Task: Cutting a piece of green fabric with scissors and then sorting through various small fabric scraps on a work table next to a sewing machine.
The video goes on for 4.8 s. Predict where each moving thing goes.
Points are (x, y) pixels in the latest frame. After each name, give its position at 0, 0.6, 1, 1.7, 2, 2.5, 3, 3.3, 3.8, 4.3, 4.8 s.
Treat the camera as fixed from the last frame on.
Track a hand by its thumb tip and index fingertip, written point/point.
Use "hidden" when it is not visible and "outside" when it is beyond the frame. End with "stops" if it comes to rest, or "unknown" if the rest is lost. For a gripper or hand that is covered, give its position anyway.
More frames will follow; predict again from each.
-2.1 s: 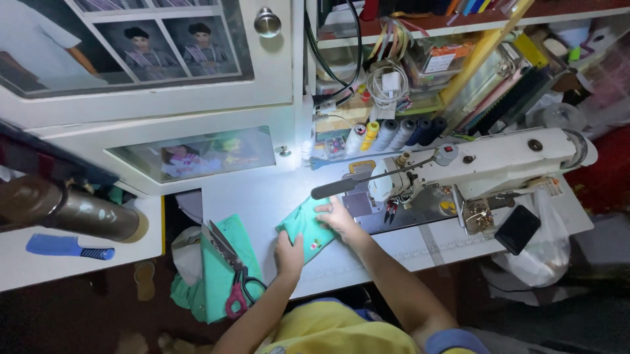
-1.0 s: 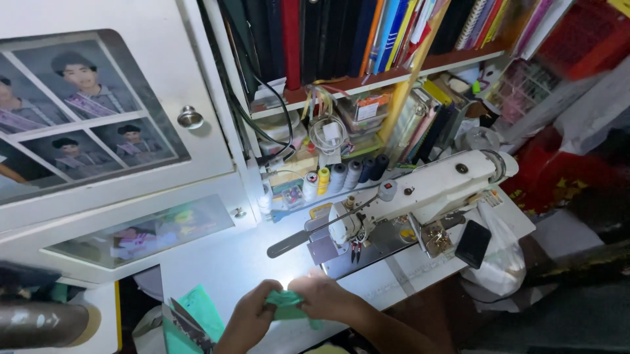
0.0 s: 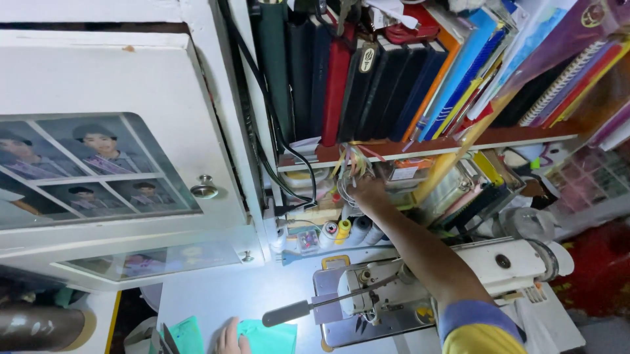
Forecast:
coiled white charger cable: (350, 183) (378, 185) (447, 195) (347, 184) (335, 178) hidden hidden hidden hidden hidden hidden
right hand: (347, 187)/(347, 193) (370, 203)/(367, 180) (433, 226)/(425, 176) (365, 201)/(339, 174) (351, 192)/(327, 176) (319, 172)/(350, 157) (357, 178)/(365, 184) (351, 182)/(377, 166) (359, 176)/(362, 166) (355, 187)/(367, 178) (386, 206)/(383, 186)

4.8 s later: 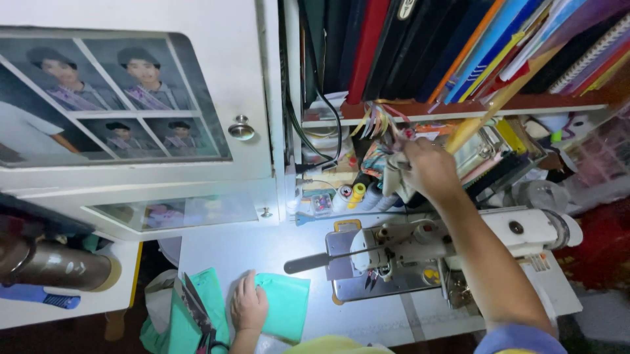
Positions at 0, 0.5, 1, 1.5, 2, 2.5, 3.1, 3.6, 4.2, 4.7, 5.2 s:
small green embroidered fabric pouch: (282, 305) (264, 314) (190, 345) stops
orange and blue patterned fabric: (375, 159) (385, 330) (292, 300) (313, 310) (290, 311) (251, 300) (240, 308) (236, 308) (210, 330) outside outside
pale pink fabric with red trim: hidden (398, 295) (286, 315) (286, 315) (286, 315) (275, 317) (283, 313) (286, 317) (302, 318) (256, 331) (251, 329)
beige folded fabric: (397, 178) outside (313, 332) (353, 318) (361, 322) stops
left hand: (259, 287)/(254, 270) (253, 281)/(243, 262) (265, 295)/(257, 279) (300, 304)/(292, 282) (267, 307)/(265, 299) (243, 290)/(242, 282) (237, 286)/(241, 278) (225, 283)/(225, 271) (293, 316)/(288, 286) (300, 297)/(288, 293) (273, 272)/(267, 266)
right hand: (404, 168)/(402, 148) (455, 346)/(459, 322) (343, 294)/(334, 285) (381, 306)/(391, 289) (320, 325)/(329, 312) (299, 323)/(304, 298) (333, 300)/(331, 282) (336, 302)/(334, 288) (344, 295)/(347, 284) (321, 319)/(309, 293) (325, 306)/(314, 284)

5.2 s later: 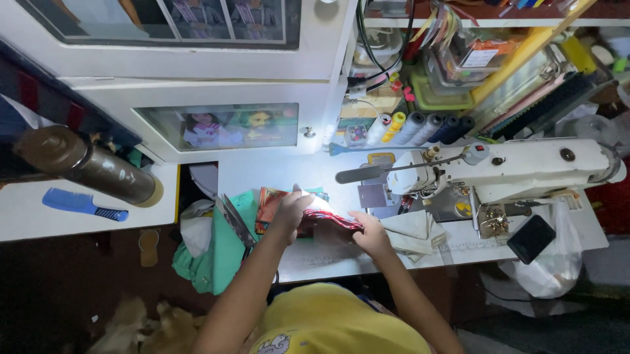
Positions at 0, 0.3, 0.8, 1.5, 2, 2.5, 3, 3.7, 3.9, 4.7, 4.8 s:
small green embroidered fabric pouch: (315, 193) (315, 193) (315, 193) (315, 193) (315, 193) (315, 193) (305, 222) (330, 219) (337, 217) (356, 216) (312, 213)
orange and blue patterned fabric: (270, 208) (270, 208) (270, 208) (270, 208) (273, 214) (276, 218) (285, 200) (316, 195) (338, 195) (355, 217) (354, 217)
pale pink fabric with red trim: (328, 214) (318, 198) (287, 209) (283, 207) (281, 207) (247, 175) (228, 185) (259, 163) (314, 162) (324, 191) (324, 190)
left hand: (313, 195)/(304, 194) (292, 185)/(289, 180) (256, 216)/(248, 201) (316, 220)/(317, 205) (322, 235)/(309, 199) (251, 183)/(253, 182) (256, 198)/(240, 189) (262, 181)/(266, 183) (307, 181)/(312, 177) (345, 221)/(348, 193) (339, 213)/(347, 194)
right hand: (358, 233)/(349, 213) (367, 219)/(356, 207) (335, 227)/(336, 220) (328, 211)/(328, 220) (319, 207)/(323, 215) (294, 246)/(284, 223) (325, 227)/(322, 204) (363, 197)/(369, 198) (360, 205)/(366, 204) (363, 221)/(368, 215) (364, 227)/(370, 219)

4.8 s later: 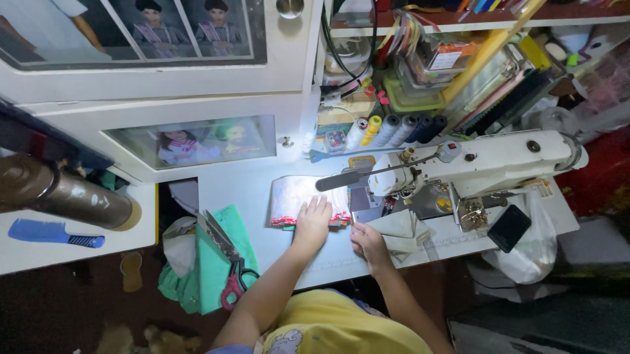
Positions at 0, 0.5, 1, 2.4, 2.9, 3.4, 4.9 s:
small green embroidered fabric pouch: (290, 228) (308, 204) (293, 206) (290, 199) (288, 197) (279, 199) (207, 185)
orange and blue patterned fabric: (338, 224) (265, 201) (286, 234) (305, 229) (305, 229) (305, 229) (227, 179)
pale pink fabric with red trim: (307, 200) (332, 239) (321, 239) stops
beige folded fabric: (401, 234) (394, 230) (391, 232) (362, 238) (356, 237) (358, 239) (300, 210)
left hand: (324, 220)/(331, 200) (279, 196)/(288, 197) (264, 213)/(239, 202) (293, 220)/(292, 213) (286, 220)/(289, 206) (284, 223)/(282, 222) (222, 200)/(212, 191)
right hand: (350, 233)/(355, 224) (372, 247)/(374, 236) (410, 246)/(416, 226) (379, 218)/(380, 210) (377, 248)/(387, 245) (377, 249)/(383, 237) (309, 224)/(317, 211)

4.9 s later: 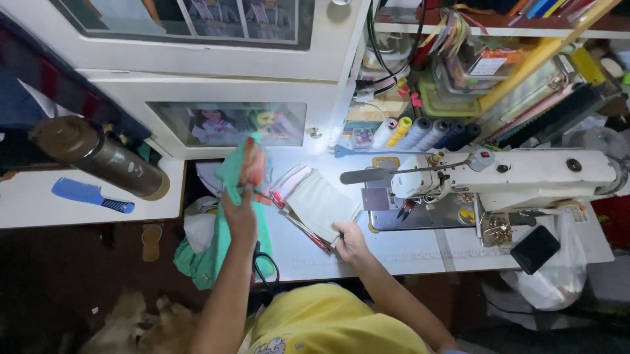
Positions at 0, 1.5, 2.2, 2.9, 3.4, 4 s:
small green embroidered fabric pouch: (234, 169) (325, 206) (322, 208) (302, 211) (302, 213) (308, 212)
orange and blue patterned fabric: (254, 165) (308, 177) (292, 188) (291, 208) (304, 207) (297, 208)
pale pink fabric with red trim: (289, 184) (289, 184) (289, 184) (309, 232) (306, 235) (302, 223)
beige folded fabric: (321, 205) (319, 242) hidden hidden hidden hidden
left hand: (247, 186)/(238, 176) (303, 208)/(296, 202) (339, 264)/(330, 221) (305, 224)/(295, 222) (295, 222)/(289, 216) (294, 230)/(276, 224)
right hand: (328, 220)/(337, 209) (333, 224)/(352, 203) (347, 240)/(363, 230) (314, 226)/(310, 212) (309, 222)/(313, 219) (310, 237)/(309, 224)

